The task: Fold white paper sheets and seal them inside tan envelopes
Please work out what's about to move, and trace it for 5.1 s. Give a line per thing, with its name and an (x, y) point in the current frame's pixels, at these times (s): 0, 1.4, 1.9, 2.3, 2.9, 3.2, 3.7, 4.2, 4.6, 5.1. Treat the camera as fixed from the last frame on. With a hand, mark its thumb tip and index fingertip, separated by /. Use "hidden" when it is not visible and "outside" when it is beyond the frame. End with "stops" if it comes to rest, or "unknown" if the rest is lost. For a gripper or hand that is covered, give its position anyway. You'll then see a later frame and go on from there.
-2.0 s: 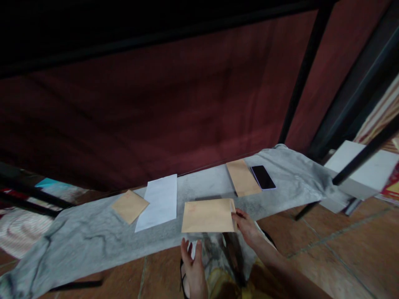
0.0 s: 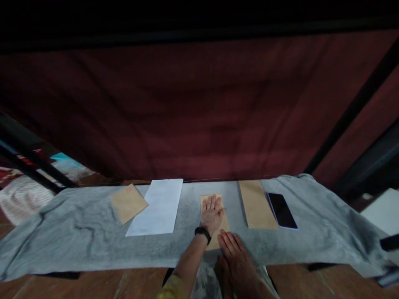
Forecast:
tan paper envelope: (214, 223) (216, 222) (218, 212) (220, 220) (214, 221) (216, 223) (215, 216) (216, 220) stops
left hand: (222, 211)/(220, 200) (209, 246)/(207, 230) (220, 230)/(208, 215) (218, 239)/(213, 223) (221, 220)/(219, 208) (220, 205)/(219, 195) (216, 243)/(221, 229) (214, 253)/(214, 237) (216, 260)/(217, 243) (220, 264)/(219, 244)
right hand: (225, 257)/(218, 239) (224, 254)/(226, 236) (226, 236)/(220, 229) unknown

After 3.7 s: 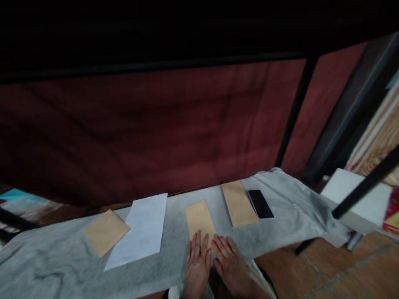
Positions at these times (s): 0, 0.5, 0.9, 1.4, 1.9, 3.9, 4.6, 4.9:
tan paper envelope: (201, 224) (200, 227) (201, 229) (204, 229) (204, 230) hidden (237, 203) (239, 203)
left hand: (205, 252)/(208, 237) (204, 263)/(202, 246) (207, 270)/(206, 252) (211, 273)/(207, 251) (216, 275)/(208, 250) (204, 274)/(204, 252) stops
right hand: (216, 260)/(210, 244) (217, 261)/(212, 244) (208, 255)/(203, 243) (200, 227)/(197, 218) (202, 221)/(201, 212) unknown

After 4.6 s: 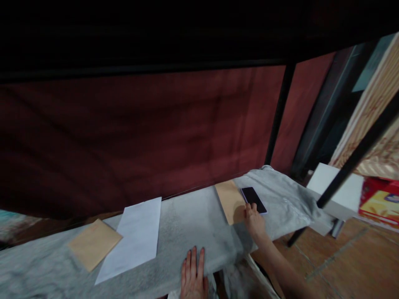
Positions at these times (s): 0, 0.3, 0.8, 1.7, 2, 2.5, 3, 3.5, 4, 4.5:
white paper sheet: (134, 237) (134, 237) (134, 237) (147, 241) (186, 233) (197, 231) stops
left hand: (202, 274)/(201, 252) (201, 275)/(202, 253) (190, 276)/(192, 251) (170, 259)/(177, 249) (211, 263)/(213, 249) (195, 257)/(187, 243) (194, 244)/(192, 229) (179, 251)/(172, 238) (194, 215)/(193, 205) (181, 215)/(177, 207)
right hand: (247, 211)/(244, 207) (228, 224)/(225, 213) (220, 245)/(215, 231) (216, 249)/(211, 240) (211, 236)/(208, 231) (221, 230)/(216, 222) (198, 240)/(196, 228) (213, 236)/(215, 220) (192, 210)/(192, 204) (199, 205)/(202, 196)

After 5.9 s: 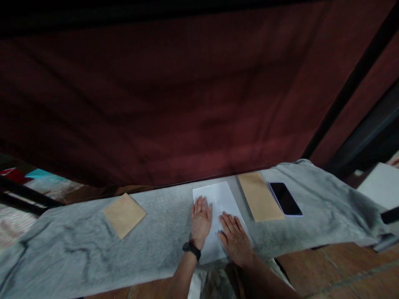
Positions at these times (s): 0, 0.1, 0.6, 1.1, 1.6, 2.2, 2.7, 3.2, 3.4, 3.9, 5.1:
left hand: (209, 210)/(206, 200) (219, 224)/(216, 211) (214, 244)/(209, 227) (209, 248)/(205, 231) (211, 249)/(206, 230) (225, 254)/(223, 233) (226, 257)/(221, 236) (215, 252)/(211, 234) (235, 238)/(231, 221) (211, 233)/(207, 219) (213, 263)/(213, 241)
right hand: (221, 233)/(220, 218) (223, 232)/(220, 218) (234, 236)/(233, 220) (243, 243)/(241, 225) (244, 244)/(243, 225) (245, 244)/(243, 226) (236, 249)/(230, 233) (246, 250)/(244, 231) stops

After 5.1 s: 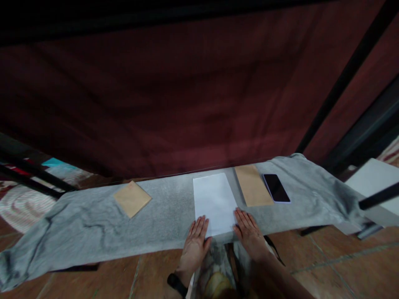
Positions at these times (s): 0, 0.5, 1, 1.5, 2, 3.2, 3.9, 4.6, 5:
left hand: (208, 238)/(208, 221) (202, 238)/(208, 234) (196, 232)/(198, 228) (194, 217)/(193, 211) (194, 220)/(192, 210) (197, 215)/(193, 204) (214, 208)/(213, 197) (207, 209)/(204, 198) (210, 209)/(204, 198)
right hand: (235, 227)/(234, 212) (245, 236)/(238, 221) (244, 224)/(235, 217) (236, 207)/(234, 205) (236, 208)/(234, 199) (228, 213)/(230, 200) (222, 208)/(222, 197) (220, 205)/(222, 195) (224, 208)/(227, 196)

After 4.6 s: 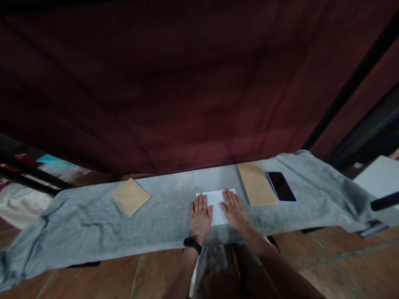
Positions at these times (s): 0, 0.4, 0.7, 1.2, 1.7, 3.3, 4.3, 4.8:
white paper sheet: (217, 208) (219, 207) (219, 208) (219, 207) (218, 207) (218, 211) (223, 211) (224, 223)
left hand: (209, 208)/(206, 196) (212, 208)/(206, 197) (212, 208)/(206, 197) (217, 206)/(215, 195) (208, 205)/(205, 195) (203, 224)/(206, 212) (204, 229)/(213, 219) (201, 217)/(203, 217)
right hand: (222, 203)/(224, 193) (227, 207)/(230, 195) (224, 212)/(223, 201) (228, 213)/(228, 199) (228, 211)/(228, 199) (227, 196)/(225, 192) (241, 215)/(238, 213) (239, 219)/(233, 215)

